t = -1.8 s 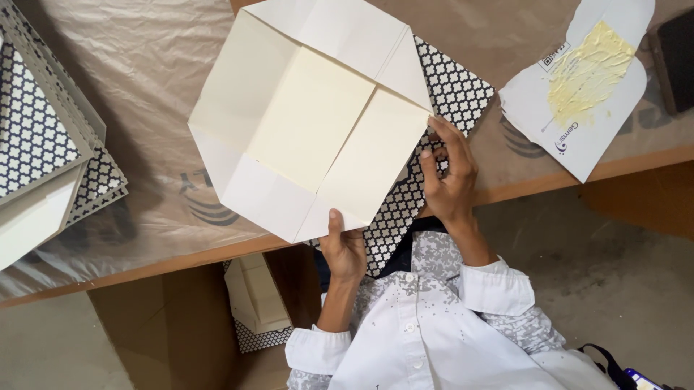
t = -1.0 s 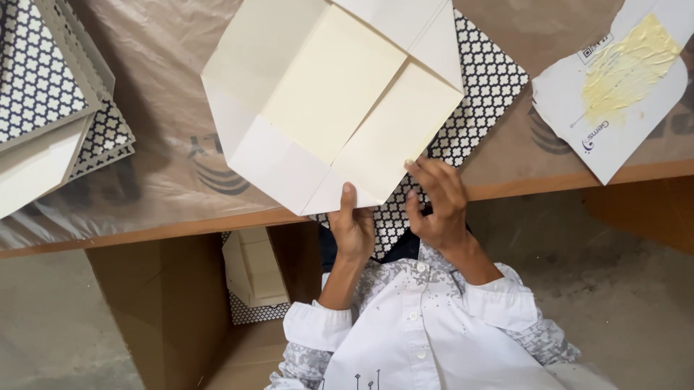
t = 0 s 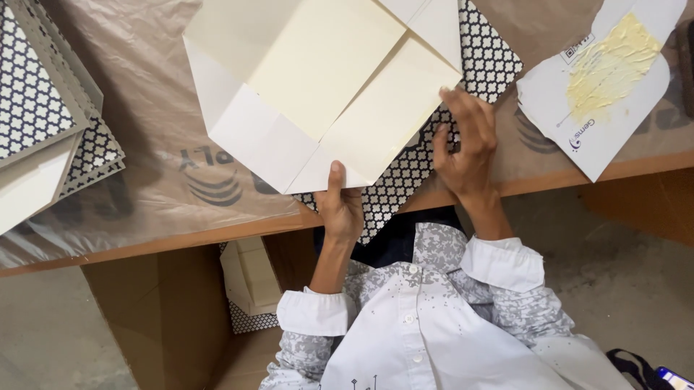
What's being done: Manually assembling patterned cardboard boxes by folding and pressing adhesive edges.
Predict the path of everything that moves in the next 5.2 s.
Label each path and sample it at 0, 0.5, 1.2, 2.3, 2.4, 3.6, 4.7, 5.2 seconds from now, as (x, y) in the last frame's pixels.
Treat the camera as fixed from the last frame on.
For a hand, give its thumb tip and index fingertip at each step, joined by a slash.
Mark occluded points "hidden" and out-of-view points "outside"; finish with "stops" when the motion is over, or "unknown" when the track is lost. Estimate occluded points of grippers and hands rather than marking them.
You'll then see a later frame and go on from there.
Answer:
unfolded cream cardboard box with black-and-white patterned lid: (336, 71) (335, 71) (331, 70) (325, 69) (324, 68) (321, 64) (333, 71) (321, 61)
left hand: (335, 166)/(333, 147) (333, 164)/(334, 145) (330, 161)/(330, 144) (325, 159)/(328, 140) (324, 160)/(324, 140) (319, 160)/(325, 141) (330, 160)/(328, 139) (326, 157)/(321, 136)
right hand: (445, 123)/(444, 91) (461, 109)/(452, 78) (426, 138)/(417, 107) (412, 192)/(434, 135) (428, 182)/(458, 136) (678, 209)/outside (645, 123)/(630, 92) (387, 173)/(378, 152)

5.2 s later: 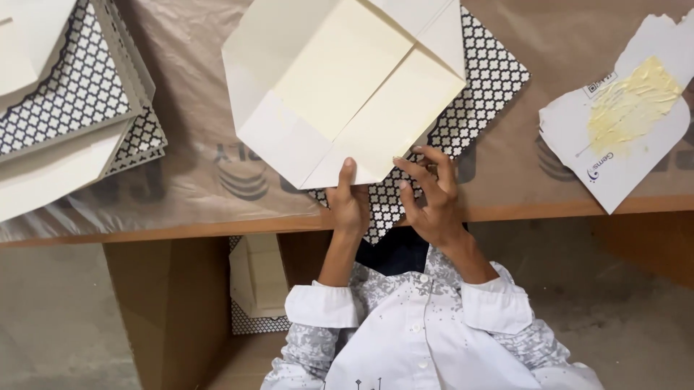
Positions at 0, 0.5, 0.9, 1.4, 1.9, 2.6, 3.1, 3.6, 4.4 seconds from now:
unfolded cream cardboard box with black-and-white patterned lid: (354, 76) (351, 78) (351, 79) (350, 76) (336, 61) (370, 55) (373, 59) (347, 85) (342, 86)
left hand: (347, 163)/(343, 145) (347, 163)/(346, 148) (346, 162)/(344, 147) (347, 164)/(343, 148) (414, 166)/(431, 152) (413, 106)/(405, 114) (417, 114)/(406, 117) (408, 134)/(400, 142) (402, 138)/(395, 151)
right hand: (404, 182)/(398, 160) (397, 194)/(382, 174) (407, 182)/(394, 159) (445, 137)/(435, 105) (538, 139)/(591, 105) (639, 120)/(672, 99) (631, 140)/(634, 115) (469, 120)/(468, 87) (460, 133)/(452, 107)

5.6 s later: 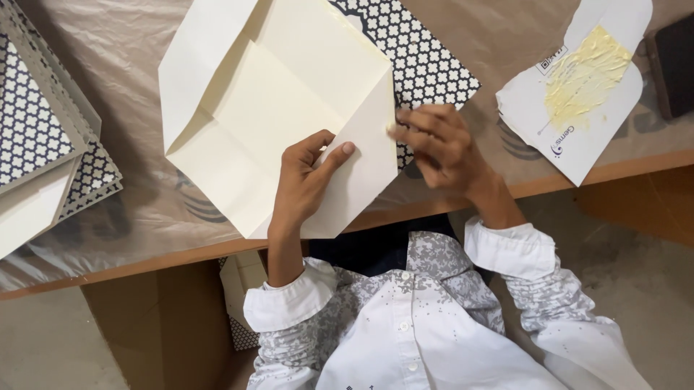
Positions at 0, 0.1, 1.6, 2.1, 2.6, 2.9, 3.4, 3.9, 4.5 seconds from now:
unfolded cream cardboard box with black-and-white patterned lid: (288, 100) (289, 99) (280, 98) (279, 102) (288, 75) (297, 78) (296, 74) (301, 83) (300, 84)
left hand: (350, 146)/(349, 157) (348, 145)/(347, 156) (344, 142)/(344, 154) (345, 141)/(346, 154) (352, 113)/(354, 124) (361, 139)/(346, 128) (366, 153)/(367, 157) (386, 153)/(385, 154) (387, 154)/(386, 151)
right hand: (423, 146)/(393, 130) (424, 157)/(398, 143) (399, 123)/(416, 57) (408, 176)/(411, 108) (534, 192)/(480, 148) (549, 207)/(619, 212) (590, 228)/(616, 205) (544, 96)/(575, 76) (547, 112)/(560, 96)

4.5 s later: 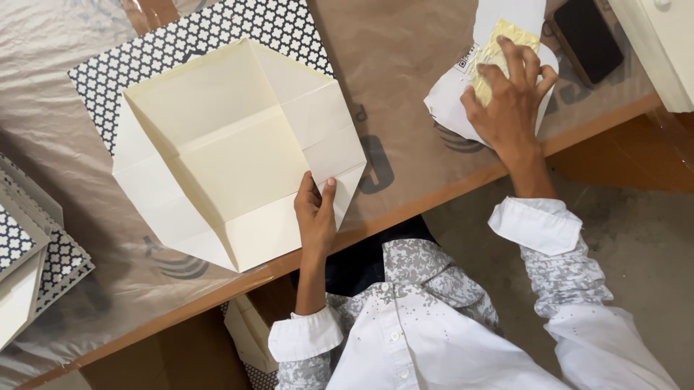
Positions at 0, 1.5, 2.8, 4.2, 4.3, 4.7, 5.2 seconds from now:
unfolded cream cardboard box with black-and-white patterned lid: (228, 136) (229, 133) (229, 133) (223, 132) (222, 133) (221, 133) (216, 128)
left hand: (331, 177)/(332, 173) (330, 173)/(331, 169) (328, 172)/(328, 167) (324, 147)/(337, 147) (323, 148)/(336, 145) (321, 144)/(334, 142) (316, 141)/(329, 137)
right hand: (473, 94)/(480, 76) (504, 97)/(485, 88) (508, 102)/(485, 89) (378, 163)/(372, 136) (379, 164)/(372, 138) (379, 190)/(366, 172) (379, 188)/(370, 165)

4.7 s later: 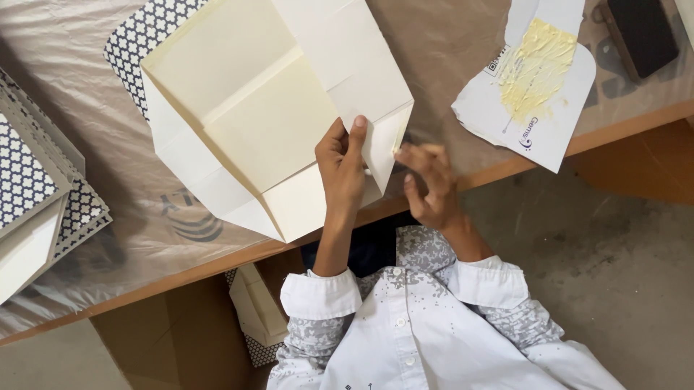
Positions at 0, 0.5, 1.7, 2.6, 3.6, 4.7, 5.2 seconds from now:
right hand: (409, 174)/(399, 153) (410, 171)/(406, 146) (404, 190)/(383, 184) (407, 181)/(397, 166) (423, 140)/(409, 130) (419, 165)/(393, 146) (423, 152)/(405, 128)

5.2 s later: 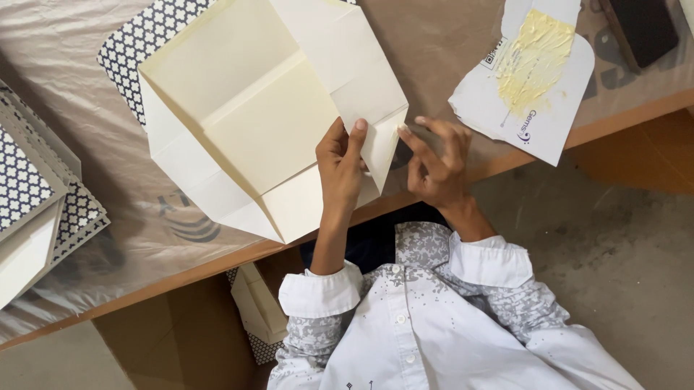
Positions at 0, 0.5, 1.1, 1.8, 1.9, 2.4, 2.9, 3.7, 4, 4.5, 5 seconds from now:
unfolded cream cardboard box with black-and-white patterned lid: (258, 92) (256, 93) (249, 83) (280, 43) (279, 42) (279, 42) (279, 42) (279, 42) (279, 42) (281, 45) (310, 54)
left hand: (360, 120)/(369, 115) (360, 121)/(368, 116) (354, 101)/(364, 97) (325, 165)/(316, 151) (301, 182)/(292, 173) (262, 206)/(252, 192) (299, 187)/(284, 169) (300, 181)/(282, 168) (267, 187)/(241, 178) (239, 181)/(241, 175) (303, 158)/(302, 152)
right hand: (419, 151)/(401, 127) (428, 140)/(413, 116) (409, 189)/(383, 182) (542, 91)/(569, 59) (545, 82)/(571, 52) (535, 80)/(556, 55) (577, 108)/(569, 79) (546, 91)/(549, 62) (543, 99)/(543, 75) (497, 138)/(500, 97) (409, 155)/(453, 103)

